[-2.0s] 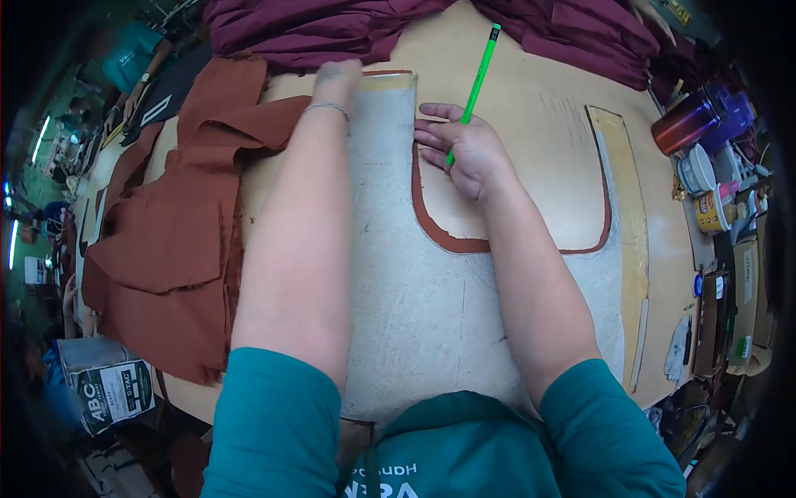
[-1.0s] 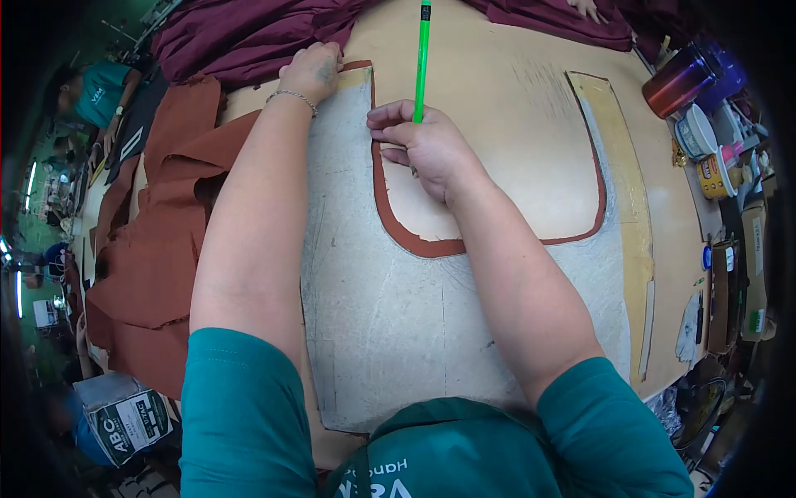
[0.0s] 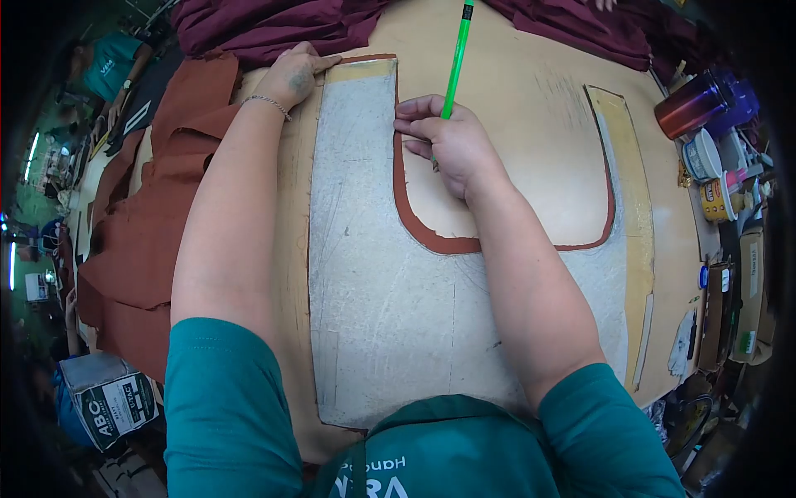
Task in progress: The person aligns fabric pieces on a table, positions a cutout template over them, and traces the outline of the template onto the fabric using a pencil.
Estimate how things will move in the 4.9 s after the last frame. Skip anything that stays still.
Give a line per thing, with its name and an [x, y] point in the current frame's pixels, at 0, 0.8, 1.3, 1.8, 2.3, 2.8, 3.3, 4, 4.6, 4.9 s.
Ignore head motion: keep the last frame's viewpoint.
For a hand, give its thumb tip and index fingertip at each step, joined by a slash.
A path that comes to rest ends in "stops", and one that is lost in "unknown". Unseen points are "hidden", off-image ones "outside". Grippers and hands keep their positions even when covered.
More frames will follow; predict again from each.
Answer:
green pencil: [453, 82] [475, 92] [368, 12] [390, 25] [344, 35] [380, 27] [378, 31] [458, 32] [440, 169] [464, 37]
left hand: [314, 71]/[340, 55] [345, 81]/[337, 60] [354, 95]/[344, 74] [363, 97]/[342, 70] [372, 96]/[336, 69] [368, 96]/[337, 71] [370, 96]/[337, 72] [369, 93]/[383, 72] stops
right hand: [411, 121]/[399, 111] [444, 75]/[423, 107] [330, 41]/[344, 34] [361, 48]/[373, 43] [331, 48]/[339, 41] [363, 46]/[372, 40] [364, 47]/[371, 42] [406, 54]/[419, 53] [415, 224]/[411, 212] [413, 49]/[417, 54]

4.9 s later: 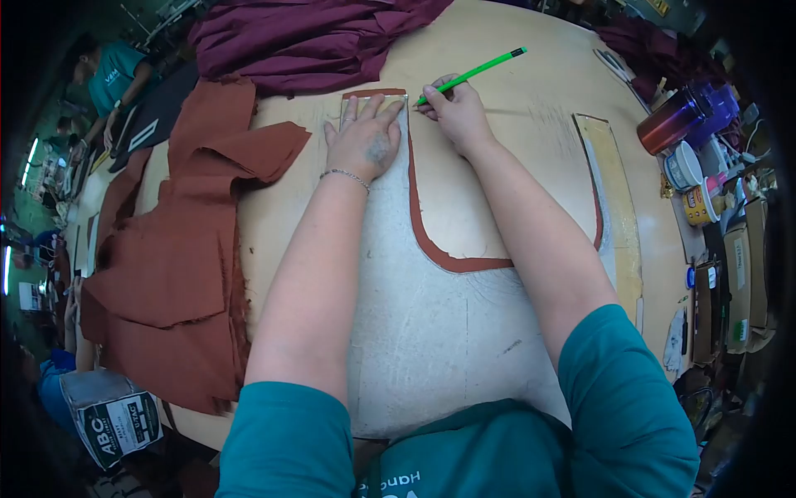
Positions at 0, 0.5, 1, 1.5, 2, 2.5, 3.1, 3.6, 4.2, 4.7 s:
green pencil: [469, 76] [425, 127] [559, 199] [589, 205] [655, 340] [490, 167] [462, 88] [448, 82] [436, 148] [478, 262]
left hand: [390, 126]/[396, 103] [391, 127]/[395, 102] [390, 124]/[385, 104] [441, 437]/[433, 409] [440, 389]/[411, 349] [452, 295]/[395, 232] [395, 143]/[392, 118] [395, 140]/[393, 114] [398, 140]/[393, 116] [403, 225]/[394, 220]
right hand: [424, 87]/[426, 91] [407, 139]/[410, 132] [506, 219]/[509, 217] [548, 198]/[542, 196] [621, 338]/[619, 331] [436, 188]/[441, 187] [419, 105]/[427, 105] [411, 99]/[419, 97] [408, 159]/[414, 152] [434, 261]/[437, 252]

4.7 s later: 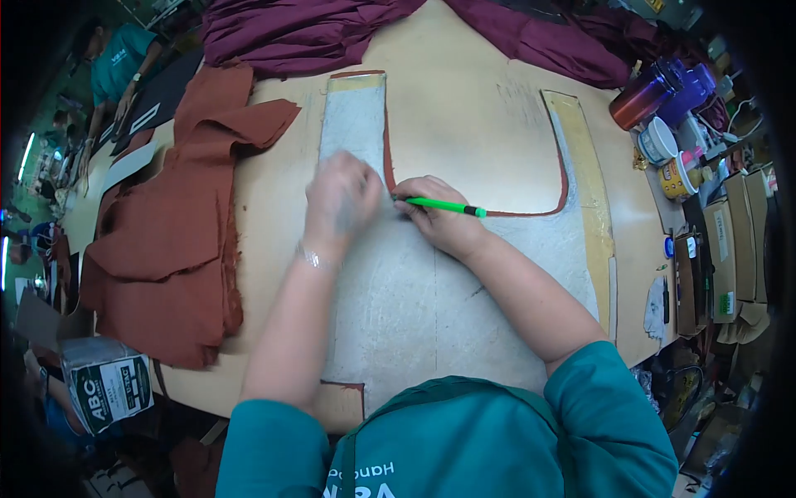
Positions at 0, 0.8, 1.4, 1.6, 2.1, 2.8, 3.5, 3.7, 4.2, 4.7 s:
green pencil: [440, 205] [481, 175] [417, 160] [396, 146] [391, 131] [498, 160] [594, 139] [576, 92] [606, 126] [568, 179]
left hand: [374, 176]/[368, 174] [413, 239]/[372, 191] unknown
right hand: [401, 206]/[403, 196] [445, 217]/[453, 207] [415, 213]/[417, 198] [389, 189]/[394, 172] [383, 176]/[388, 163] [481, 205]/[489, 198] [572, 165]/[575, 162] [557, 114]/[559, 112] [577, 133]/[576, 132] [529, 203]/[534, 201]

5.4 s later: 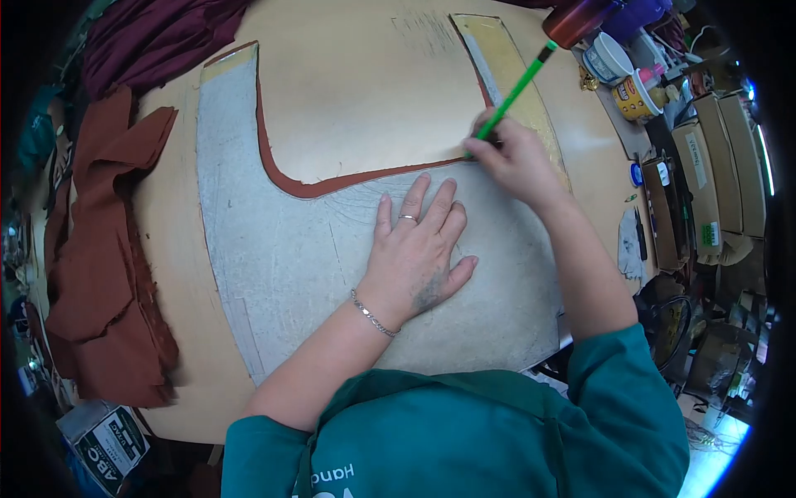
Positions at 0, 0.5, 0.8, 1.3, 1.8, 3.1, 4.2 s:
green pencil: [510, 100] [445, 98] [422, 96] [532, 109] [477, 5] [498, 27] outside
right hand: [467, 144]/[475, 139] [411, 159]/[419, 149] [397, 162]/[404, 150] [485, 143]/[490, 136] [460, 16]/[464, 16] [481, 55]/[484, 49] [488, 0]/[500, 2]

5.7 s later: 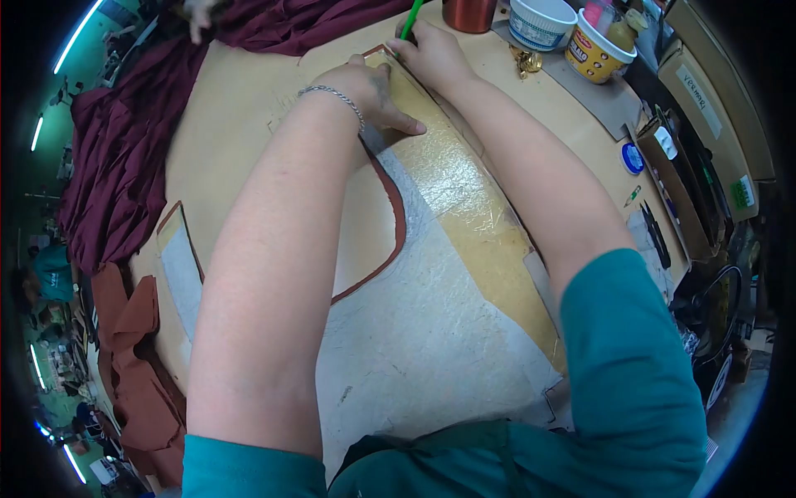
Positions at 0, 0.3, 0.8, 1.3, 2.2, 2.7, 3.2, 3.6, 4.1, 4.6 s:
green pencil: [412, 16] [458, 36] [588, 159] [587, 193] [598, 240] [632, 318] [643, 338] [634, 346] [579, 272] [565, 304]
grey U-shaped cutout template: [371, 346] [371, 346] [371, 346] [371, 346] [371, 346] [371, 346] [371, 346] [371, 346] [371, 346] [346, 356]
left hand: [414, 137]/[377, 68] [415, 136]/[376, 74] [413, 128]/[392, 83] [512, 269]/[487, 185] [513, 268]/[491, 196] unknown
right hand: [389, 44]/[399, 38] [409, 68]/[417, 60] [530, 193]/[535, 189] [547, 242]/[555, 229] [563, 283]/[568, 264] [589, 349]/[594, 334] [593, 360]/[598, 343] [594, 373]/[601, 359] [593, 315]/[583, 304] [569, 338]/[585, 313]

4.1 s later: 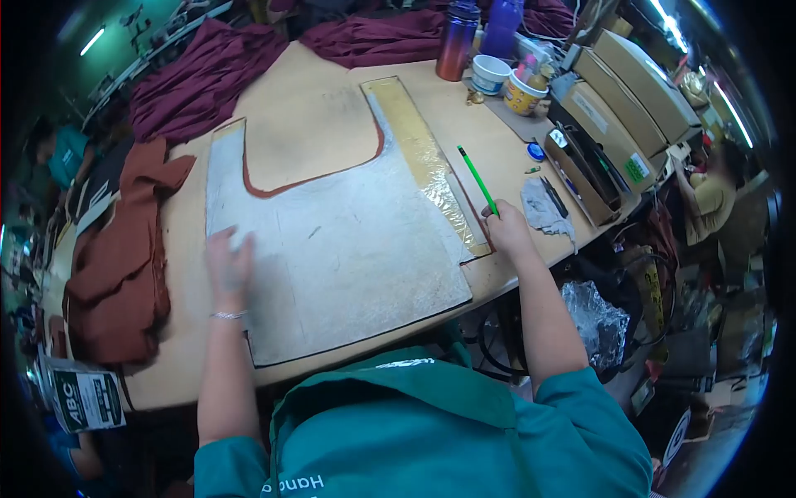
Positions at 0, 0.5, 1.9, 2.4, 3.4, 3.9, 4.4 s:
green pencil: [479, 182] [468, 195] [484, 172] stops
grey U-shaped cutout template: [323, 229] [318, 233] [370, 248] [380, 238] [388, 237] [385, 241] [380, 240]
rust-brown fabric piece: [276, 190] [276, 190] [315, 194] [118, 479] [151, 496] stops
left hand: [250, 238]/[234, 229] [203, 265]/[200, 263] [175, 258]/[182, 246] unknown
right hand: [493, 214]/[487, 212] [474, 220]/[486, 212] [478, 195]/[501, 195] stops

